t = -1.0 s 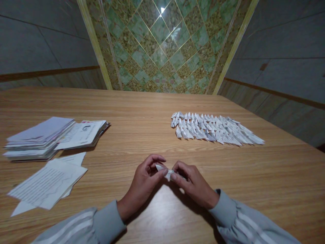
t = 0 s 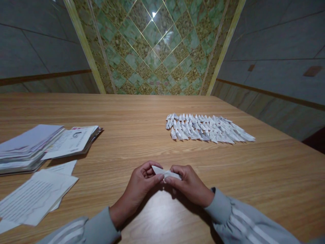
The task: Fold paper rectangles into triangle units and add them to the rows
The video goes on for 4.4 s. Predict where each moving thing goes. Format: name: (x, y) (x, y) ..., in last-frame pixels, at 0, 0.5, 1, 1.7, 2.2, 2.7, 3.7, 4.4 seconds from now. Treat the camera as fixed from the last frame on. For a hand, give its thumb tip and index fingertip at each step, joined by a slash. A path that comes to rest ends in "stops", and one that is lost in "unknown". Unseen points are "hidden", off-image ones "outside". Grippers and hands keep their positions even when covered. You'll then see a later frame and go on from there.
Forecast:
small folded white paper unit: (166, 174) (163, 172) (162, 169) (163, 142) (170, 135) stops
left hand: (166, 175)/(161, 170) (161, 168)/(157, 169) (157, 164)/(155, 166) (154, 162)/(154, 158) (155, 164)/(158, 162) (155, 166)/(159, 164) (156, 167)/(160, 166) (158, 167)/(161, 167)
right hand: (165, 178)/(171, 186) (167, 171)/(172, 185) (169, 170)/(171, 179) (169, 146)/(170, 154) (172, 138)/(173, 143) (172, 138)/(173, 137) (170, 138)/(173, 138) (172, 135)/(174, 136)

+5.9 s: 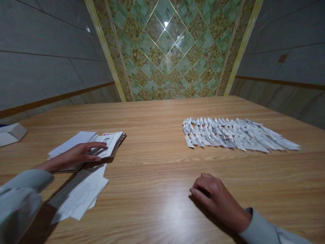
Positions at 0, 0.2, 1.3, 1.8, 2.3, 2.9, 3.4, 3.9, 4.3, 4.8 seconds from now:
printed paper rectangle: (107, 143) (107, 143) (105, 145) (110, 143) (187, 192) (189, 184) stops
left hand: (106, 150)/(104, 145) (103, 155)/(106, 148) (107, 140)/(98, 147) (114, 144)/(109, 150) (199, 230)/(192, 211) (177, 203)/(185, 181) (179, 214)/(189, 198) (181, 217)/(189, 196) (185, 218)/(190, 196) (181, 217)/(189, 200)
right hand: (192, 187)/(196, 198) (192, 189)/(196, 199) (192, 191)/(197, 202) (192, 189)/(193, 195) (194, 203)/(196, 209) (197, 186)/(203, 192) (196, 182)/(202, 188) (195, 180)/(200, 186) (191, 186)/(188, 165) (202, 186)/(197, 164)

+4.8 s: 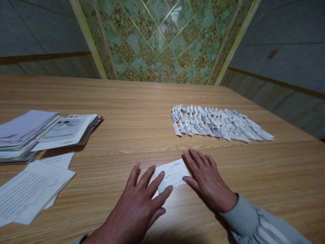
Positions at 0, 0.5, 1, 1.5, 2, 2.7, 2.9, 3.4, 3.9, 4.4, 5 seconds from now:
printed paper rectangle: (171, 176) (168, 174) (167, 172) (166, 173) (169, 179) (164, 177) (164, 175) (167, 174) stops
left hand: (163, 206)/(173, 189) (162, 194)/(165, 189) (163, 184)/(165, 190) (155, 181)/(160, 181) (166, 198)/(170, 179) (158, 183)/(158, 178) (156, 180)/(159, 161) (161, 184)/(169, 174) (163, 195)/(173, 181) (162, 197)/(174, 181) (163, 201)/(173, 183)
right hand: (186, 174)/(184, 153) (172, 190)/(171, 186) (169, 183)/(171, 188) (186, 170)/(191, 176) (177, 179)/(176, 184) (172, 179)/(177, 186) (172, 176)/(179, 182) (174, 175)/(180, 180) (175, 173)/(178, 180) (176, 174)/(176, 171) (175, 179)/(174, 175)

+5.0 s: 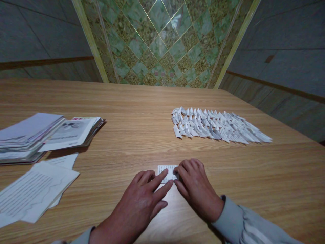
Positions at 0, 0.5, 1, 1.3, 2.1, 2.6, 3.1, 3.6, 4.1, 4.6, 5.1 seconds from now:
left hand: (164, 202)/(174, 184) (152, 206)/(161, 185) (152, 205)/(162, 185) (156, 201)/(167, 179) (162, 189)/(166, 185) (161, 187)/(163, 190) (161, 185)/(157, 189) (159, 185)/(153, 188) (158, 183)/(153, 185) (167, 192)/(166, 189) (161, 185)/(162, 187)
right hand: (175, 180)/(174, 176) (177, 181)/(176, 174) (178, 178)/(176, 163) (179, 173)/(180, 169) (172, 186)/(173, 187) (167, 194)/(170, 192) (170, 189)/(173, 188) (171, 184)/(174, 187) (171, 186)/(174, 186) (172, 185)/(175, 185) (175, 184)/(169, 182)

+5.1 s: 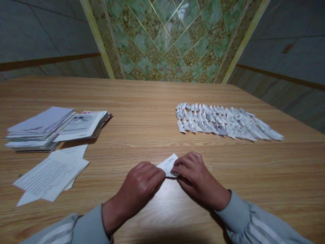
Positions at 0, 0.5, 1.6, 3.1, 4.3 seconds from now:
left hand: (164, 176)/(165, 178) (167, 192)/(174, 183) (169, 188)/(177, 183) (167, 173)/(168, 169) (170, 177)/(171, 176)
right hand: (177, 176)/(172, 174) (179, 182)/(176, 184) (176, 171)/(180, 169) (177, 170)/(178, 170) (179, 169)/(176, 161)

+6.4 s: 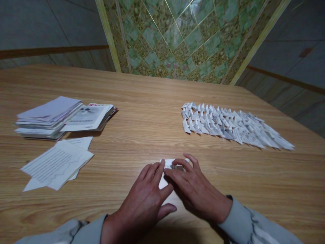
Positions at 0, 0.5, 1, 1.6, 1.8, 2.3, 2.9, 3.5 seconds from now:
left hand: (174, 209)/(173, 183) (171, 212)/(174, 181) (164, 209)/(175, 177) (169, 206)/(166, 170) (168, 191)/(166, 165) (171, 212)/(180, 182) stops
right hand: (175, 182)/(165, 176) (178, 179)/(166, 175) (187, 180)/(181, 185) (181, 182)/(177, 190) (182, 185)/(177, 191) (188, 169)/(183, 167) (179, 167)/(182, 169) (186, 162)/(184, 151)

